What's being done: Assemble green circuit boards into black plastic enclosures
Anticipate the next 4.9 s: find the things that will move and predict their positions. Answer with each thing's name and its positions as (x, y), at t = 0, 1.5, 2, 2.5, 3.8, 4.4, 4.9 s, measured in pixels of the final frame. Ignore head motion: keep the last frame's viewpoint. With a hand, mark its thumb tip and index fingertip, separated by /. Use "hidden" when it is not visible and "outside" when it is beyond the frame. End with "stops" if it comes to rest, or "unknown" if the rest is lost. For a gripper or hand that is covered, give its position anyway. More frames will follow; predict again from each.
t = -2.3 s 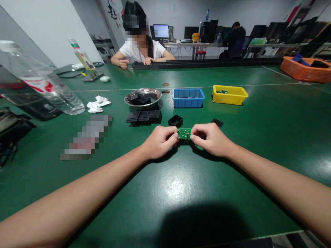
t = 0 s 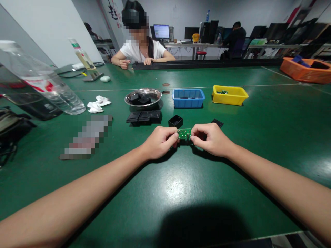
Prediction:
right hand: (192, 139)/(194, 142) (188, 134)/(194, 141) (188, 135)/(193, 140) (188, 134)/(191, 140) (189, 133)/(193, 140) (187, 135)/(193, 140) (188, 135)/(194, 141)

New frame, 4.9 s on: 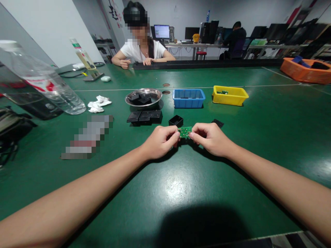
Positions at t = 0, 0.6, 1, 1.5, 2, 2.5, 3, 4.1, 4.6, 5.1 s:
left hand: (181, 134)/(176, 146) (181, 134)/(175, 146) (181, 134)/(175, 146) (182, 135)/(176, 147) (185, 139)/(177, 147) (185, 139)/(177, 149) (187, 143)/(176, 151) stops
right hand: (188, 135)/(194, 141) (189, 136)/(195, 140) (187, 137)/(195, 141) (188, 137)/(196, 141) (188, 139)/(196, 143) (187, 142)/(196, 144) stops

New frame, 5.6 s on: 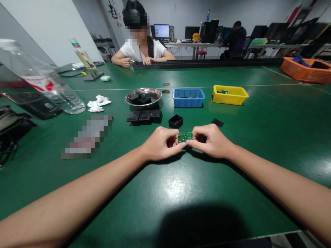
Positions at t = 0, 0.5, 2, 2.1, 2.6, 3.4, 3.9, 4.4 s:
left hand: (186, 144)/(175, 148) (184, 140)/(173, 146) (182, 136)/(175, 147) (183, 137)/(176, 147) (184, 138)/(177, 148) (183, 138)/(178, 147) (183, 137)/(177, 147) (184, 137)/(181, 145)
right hand: (186, 142)/(196, 146) (188, 141)/(196, 146) (188, 138)/(195, 142) (188, 138)/(194, 141) (189, 139)/(195, 141) (189, 139)/(195, 142) (189, 139)/(195, 142) (187, 131)/(192, 140)

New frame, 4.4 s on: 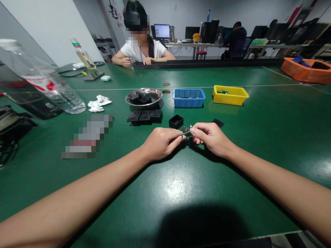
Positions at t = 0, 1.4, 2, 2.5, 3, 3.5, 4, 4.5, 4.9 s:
left hand: (184, 138)/(181, 145) (186, 140)/(184, 134) (185, 141)/(184, 137) (185, 143)/(184, 141) (186, 143)/(184, 141) (189, 147)/(184, 139) (188, 143)/(184, 139) stops
right hand: (188, 131)/(193, 140) (188, 139)/(187, 129) (186, 140)/(187, 136) (188, 140)/(189, 138) (189, 139)/(188, 138) (187, 139)/(188, 137) (186, 142)/(187, 137) (186, 143)/(188, 137) (186, 138)/(187, 138)

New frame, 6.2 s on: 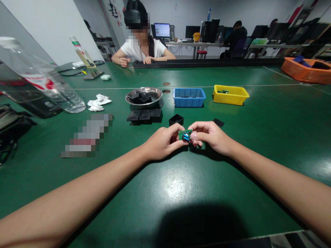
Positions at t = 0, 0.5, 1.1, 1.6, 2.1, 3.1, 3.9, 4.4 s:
right hand: (187, 137)/(188, 137) (188, 136)/(187, 136) (187, 133)/(188, 135) (187, 135)/(189, 135) (187, 136)/(188, 134) (185, 137)/(186, 133) (182, 143)/(186, 135) (184, 142)/(188, 139)

